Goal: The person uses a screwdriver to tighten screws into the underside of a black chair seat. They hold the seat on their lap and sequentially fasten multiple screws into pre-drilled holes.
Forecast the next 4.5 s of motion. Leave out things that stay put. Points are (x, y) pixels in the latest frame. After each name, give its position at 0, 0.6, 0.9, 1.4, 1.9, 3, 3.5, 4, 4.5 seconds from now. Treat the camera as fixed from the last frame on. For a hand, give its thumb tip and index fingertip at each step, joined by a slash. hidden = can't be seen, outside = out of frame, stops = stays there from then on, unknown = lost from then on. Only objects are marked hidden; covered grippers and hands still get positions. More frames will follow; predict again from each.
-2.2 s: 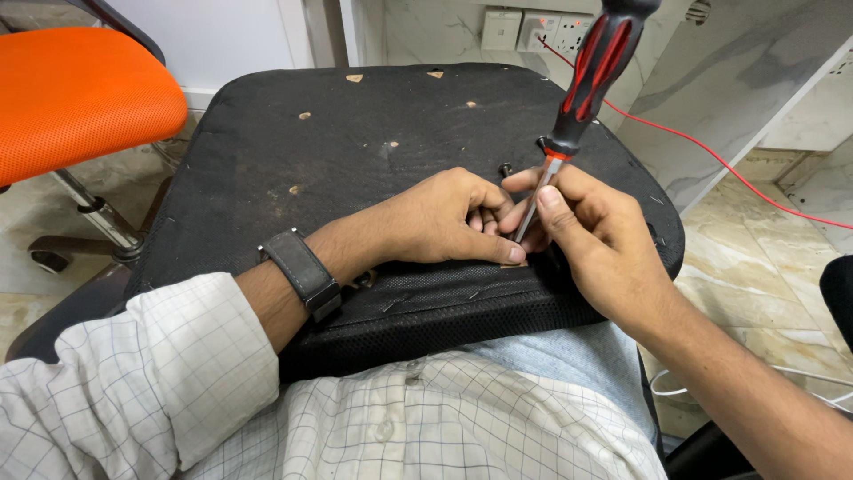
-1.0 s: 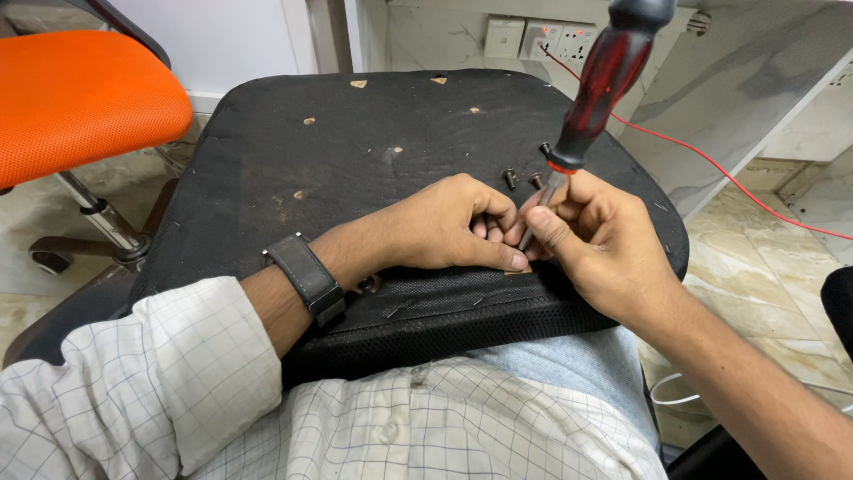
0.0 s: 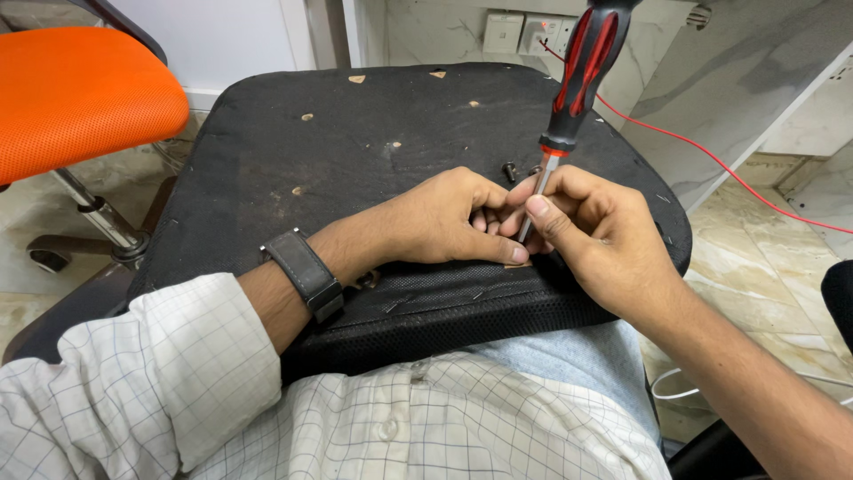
left hand: (522, 262)/(496, 250) (524, 260)/(501, 250) (521, 263)/(499, 251) (519, 261)/(507, 247) (525, 266)/(509, 251) (523, 259)/(498, 251) (523, 263)/(503, 253) (524, 261)/(496, 251) (528, 256)/(513, 247)
right hand: (536, 199)/(512, 204) (531, 205)/(522, 206) (529, 205)/(514, 207) (519, 216)/(535, 217) (518, 209)/(519, 209) (565, 178)/(523, 187) (529, 197)/(539, 200) (559, 176)/(527, 204) (545, 188)/(524, 199)

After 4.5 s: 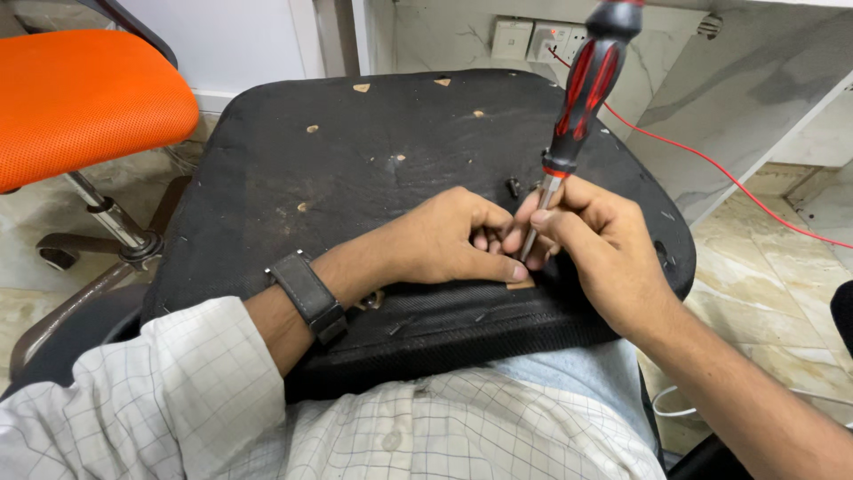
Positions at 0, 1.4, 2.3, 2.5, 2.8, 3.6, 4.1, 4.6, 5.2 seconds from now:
red and black screwdriver: (574, 125) (577, 130) (575, 132) (575, 129) (576, 131) (615, 144) (574, 131) (573, 133) (568, 133)
right hand: (544, 214)/(523, 224) (547, 217)/(526, 222) (546, 217)/(527, 218) (548, 218)/(529, 219) (544, 215)/(527, 220) (547, 238)/(517, 232) (529, 234)/(522, 235) (531, 232)/(521, 235) (537, 232)/(516, 235)

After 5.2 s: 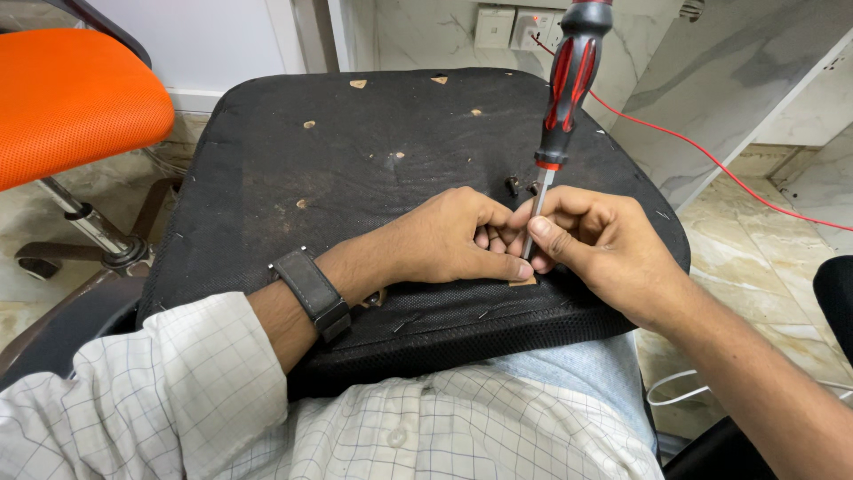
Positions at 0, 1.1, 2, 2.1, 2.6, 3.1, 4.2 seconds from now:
red and black screwdriver: (560, 123) (570, 124) (567, 128) (568, 128) (590, 132) (770, 123) (779, 105)
short dark metal screw: (514, 185) (514, 185) (514, 185) (514, 185) (514, 185) hidden (517, 151)
left hand: (527, 278)/(510, 269) (527, 278)/(505, 268) (527, 277)/(509, 266) (526, 279)/(502, 269) (525, 277)/(510, 265) (543, 194)/(541, 171) (516, 151)/(513, 129)
right hand: (532, 222)/(512, 227) (531, 226)/(522, 234) (535, 230)/(512, 235) (534, 237)/(517, 241) (539, 230)/(513, 236) (652, 155)/(636, 170) (717, 141)/(691, 170)

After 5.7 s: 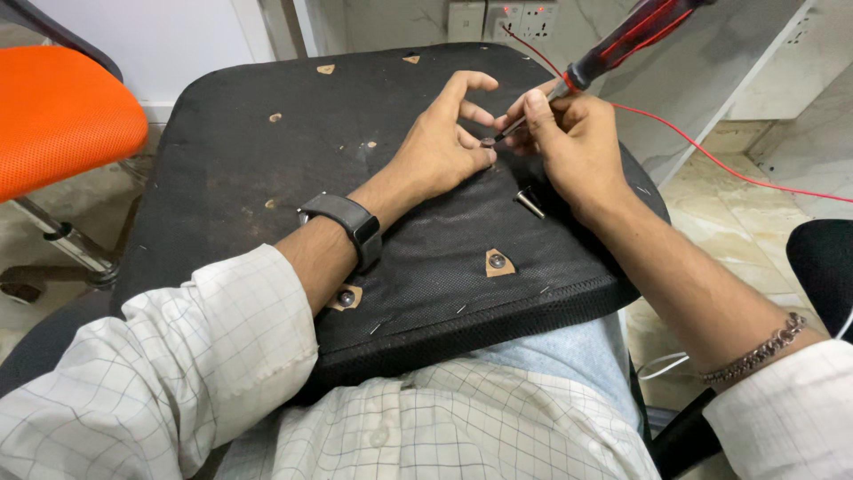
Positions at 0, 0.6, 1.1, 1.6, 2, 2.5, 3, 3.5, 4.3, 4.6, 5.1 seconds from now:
red and black screwdriver: (602, 59) (597, 48) (578, 41) (563, 31) (565, 37) (560, 23) (541, 17) (540, 19) (545, 17) (554, 32) (563, 39)
left hand: (487, 158)/(489, 89) (497, 161)/(497, 121) (500, 164)/(497, 142) (502, 162)/(487, 159) (500, 161)/(485, 153) (500, 163)/(491, 151) (495, 160)/(488, 153) (493, 157)/(487, 154) (494, 161)/(488, 154) (496, 161)/(494, 155) (497, 163)/(484, 161)
right hand: (531, 91)/(513, 115) (531, 89)/(516, 116) (517, 93)/(508, 114) (513, 99)/(507, 111) (509, 106)/(501, 114) (511, 95)/(501, 96) (506, 95)/(506, 107) (500, 103)/(511, 111) (504, 103)/(503, 99) (514, 99)/(505, 104) (516, 101)/(502, 94)

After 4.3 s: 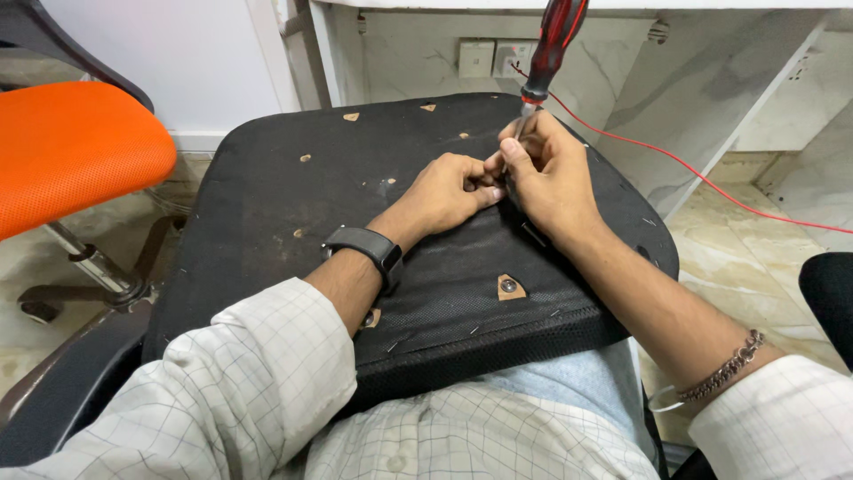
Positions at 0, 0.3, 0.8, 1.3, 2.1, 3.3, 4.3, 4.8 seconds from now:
red and black screwdriver: (544, 69) (552, 82) (560, 89) (565, 90) (561, 81) (539, 83) (537, 80) (526, 81)
right hand: (507, 144)/(506, 141) (516, 141)/(508, 145) (518, 142)/(506, 136) (513, 141)/(513, 150) (511, 139)/(499, 142) (496, 147)/(504, 163) (503, 149)/(490, 148) (500, 145)/(496, 156)

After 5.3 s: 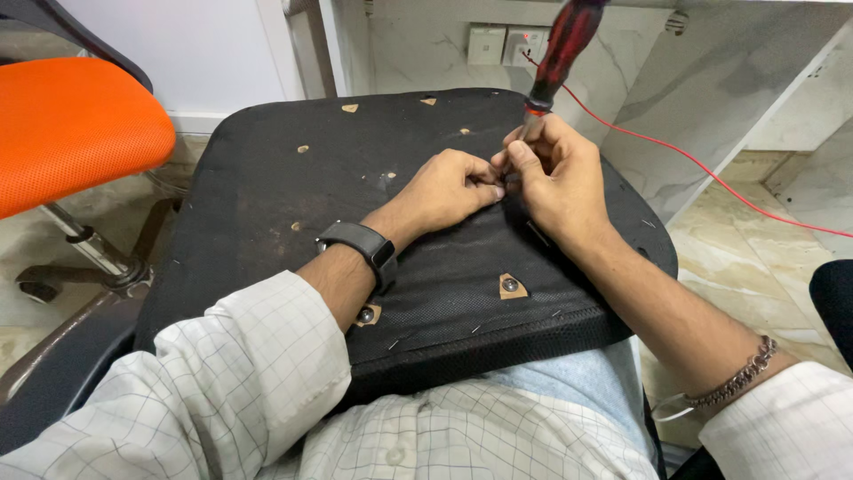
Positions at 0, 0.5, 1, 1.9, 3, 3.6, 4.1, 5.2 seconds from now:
red and black screwdriver: (550, 77) (561, 75) (555, 82) (547, 67) (560, 74) (554, 97) (581, 82) (579, 88)
right hand: (515, 143)/(510, 143) (526, 133)/(507, 128) (512, 142)/(504, 142) (514, 141)/(502, 139) (506, 141)/(506, 153) (496, 149)/(495, 158) (519, 130)/(512, 159) (505, 144)/(501, 172)

